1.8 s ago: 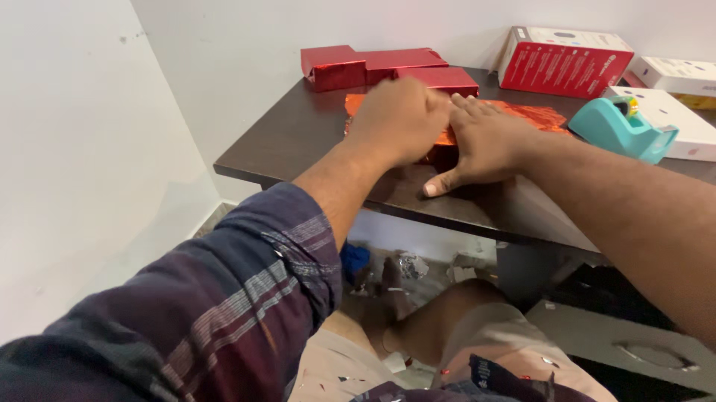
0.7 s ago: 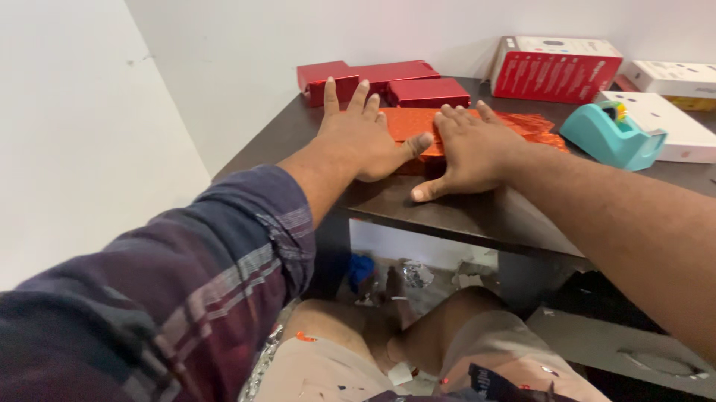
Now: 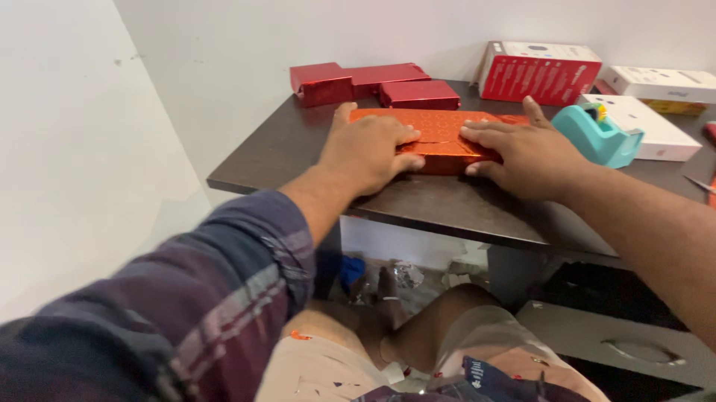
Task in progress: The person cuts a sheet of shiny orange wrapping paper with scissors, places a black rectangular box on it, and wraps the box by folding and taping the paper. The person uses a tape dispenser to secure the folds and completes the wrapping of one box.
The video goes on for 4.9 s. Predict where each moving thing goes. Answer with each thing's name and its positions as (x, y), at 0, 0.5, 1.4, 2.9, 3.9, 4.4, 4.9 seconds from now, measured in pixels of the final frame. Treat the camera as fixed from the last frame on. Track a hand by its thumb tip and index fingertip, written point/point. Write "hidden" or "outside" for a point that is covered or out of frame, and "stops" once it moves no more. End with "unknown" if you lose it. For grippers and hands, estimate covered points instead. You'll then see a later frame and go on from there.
piece of clear tape: hidden hidden hidden (634, 131) (554, 137) (458, 135) (446, 135)
left hand: (420, 161)/(413, 135) (419, 173)/(393, 145) (451, 163)/(440, 146) (450, 163)/(439, 143) (456, 158)/(441, 145) (439, 130)/(427, 115) (437, 123)/(435, 124)
right hand: (469, 172)/(465, 130) (470, 177)/(474, 140) (528, 148)/(558, 136) (612, 140)/(646, 145) (573, 134)/(562, 144) (471, 129)/(481, 115) (454, 129)/(473, 124)

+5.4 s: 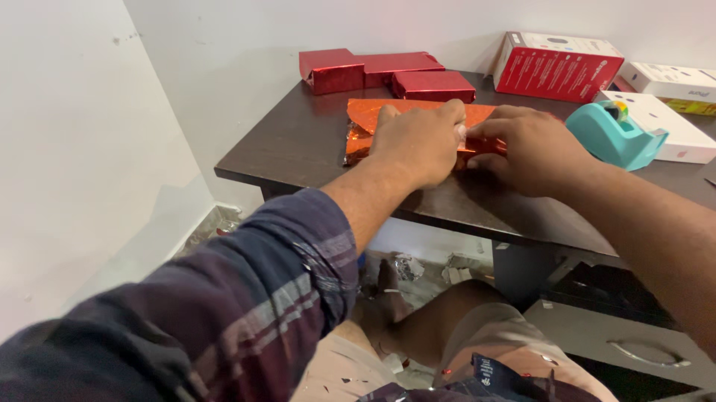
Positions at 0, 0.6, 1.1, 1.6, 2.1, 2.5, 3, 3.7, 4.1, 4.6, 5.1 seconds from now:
box wrapped in shiny orange paper: (450, 132) (452, 141) (453, 142) (452, 140) (453, 137) (455, 139) (453, 141) (439, 138) (439, 138) (456, 145) (475, 181)
left hand: (462, 129)/(456, 125) (463, 129)/(454, 137) (460, 140)/(453, 138) (460, 145)/(425, 110) (465, 139)/(418, 76) (466, 154)/(424, 81) (461, 155)/(428, 78) (371, 112)/(351, 100) (355, 100)/(339, 101) (369, 114)/(352, 129) (446, 137)/(419, 127)
right hand: (476, 164)/(471, 135) (468, 170)/(476, 146) (469, 171)/(473, 147) (469, 169)/(475, 142) (471, 166)/(472, 139) (471, 169)/(472, 145) (471, 170)/(469, 132) (502, 114)/(500, 95) (476, 120)/(491, 79) (477, 122)/(478, 107) (502, 142)/(504, 155)

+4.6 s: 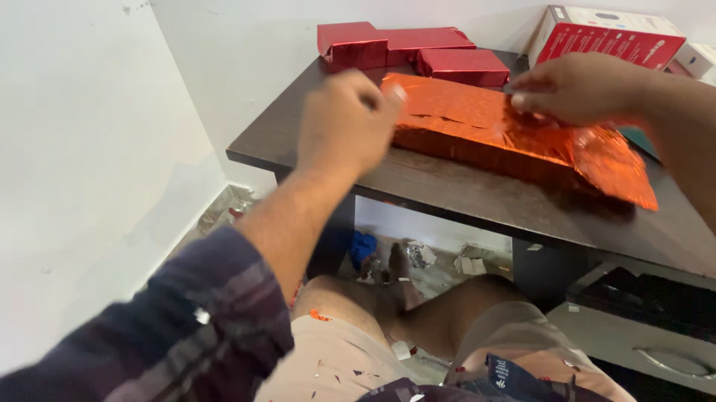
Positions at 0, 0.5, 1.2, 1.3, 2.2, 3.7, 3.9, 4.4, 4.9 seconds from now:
box wrapped in shiny orange paper: (492, 128) (520, 172) (582, 48) (578, 65) (554, 105) (538, 100) (534, 97) (537, 99) (548, 101)
left hand: (402, 92)/(381, 110) (497, 122)/(460, 108) outside outside unknown
right hand: (519, 104)/(520, 86) (552, 127)/(552, 142) (631, 35)/outside (652, 28)/outside outside (633, 22)/(632, 16) (630, 20)/(631, 15) (643, 6)/outside (659, 9)/(627, 1)

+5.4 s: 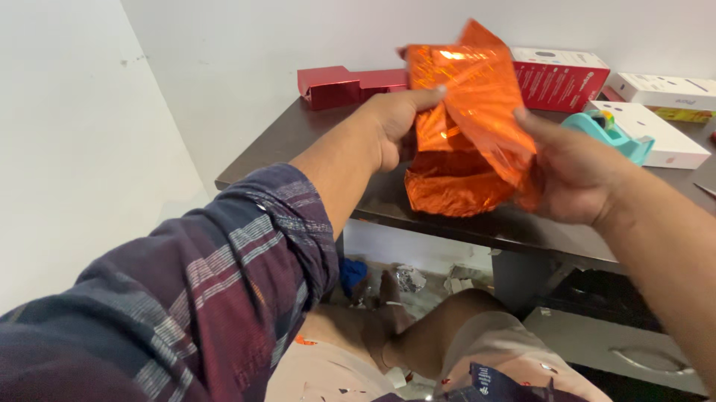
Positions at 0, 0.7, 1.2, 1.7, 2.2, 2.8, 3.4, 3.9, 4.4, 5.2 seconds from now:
box wrapped in shiny orange paper: (468, 128) (467, 153) (488, 160) (516, 96) (520, 102) (481, 83) (486, 87) (503, 129) (497, 129) (503, 123)
left hand: (444, 90)/(454, 106) (443, 102)/(452, 119) (485, 106)/(432, 103) (384, 84)/(389, 124) (359, 101)/(380, 129) (414, 64)/(418, 81) (449, 22)/(433, 33) (501, 51)/(493, 56) (538, 52)/(535, 39) (516, 115)/(522, 67)
right hand: (519, 113)/(486, 137) (562, 132)/(514, 148) (550, 113)/(534, 116) (601, 91)/(577, 90) (604, 102)/(584, 101) (558, 88)/(534, 99) (552, 92)/(510, 134) (541, 46)/(531, 43) (538, 47)/(535, 41) (552, 82)/(570, 39)

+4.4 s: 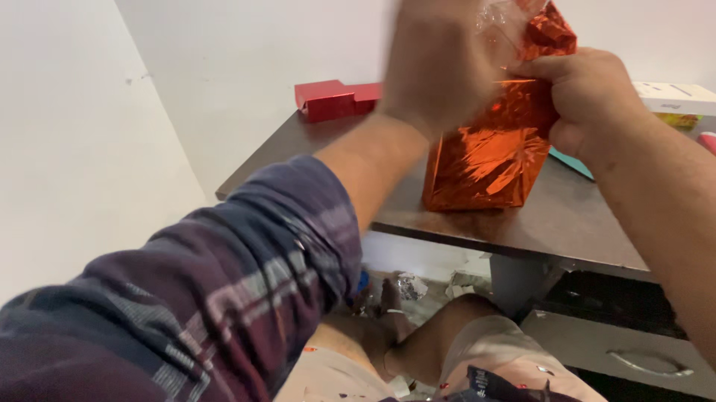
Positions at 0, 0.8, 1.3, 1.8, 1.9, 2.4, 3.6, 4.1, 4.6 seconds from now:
left hand: (526, 64)/(522, 52) (508, 123)/(512, 78) (501, 127)/(517, 78) (510, 135)/(514, 78) (514, 135)/(510, 84) (512, 120)/(519, 73) (495, 43)/(479, 33) (450, 23)/(408, 16) (494, 68)/(456, 78)
right hand: (527, 58)/(525, 53) (542, 91)/(558, 51) (552, 67)/(568, 61) (547, 29)/(556, 32) (533, 29)/(541, 32) (571, 63)/(591, 34) (516, 117)/(521, 84) (519, 116)/(519, 82) (533, 93)/(527, 81)

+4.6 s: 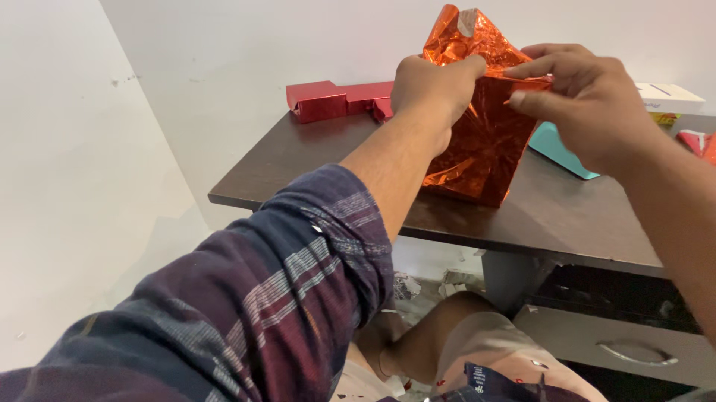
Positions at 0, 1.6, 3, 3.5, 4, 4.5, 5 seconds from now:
left hand: (480, 67)/(443, 76) (479, 58)/(454, 69) (476, 52)/(418, 53) (477, 54)/(442, 59) (480, 55)/(459, 67) (477, 54)/(469, 58) (483, 51)/(472, 59)

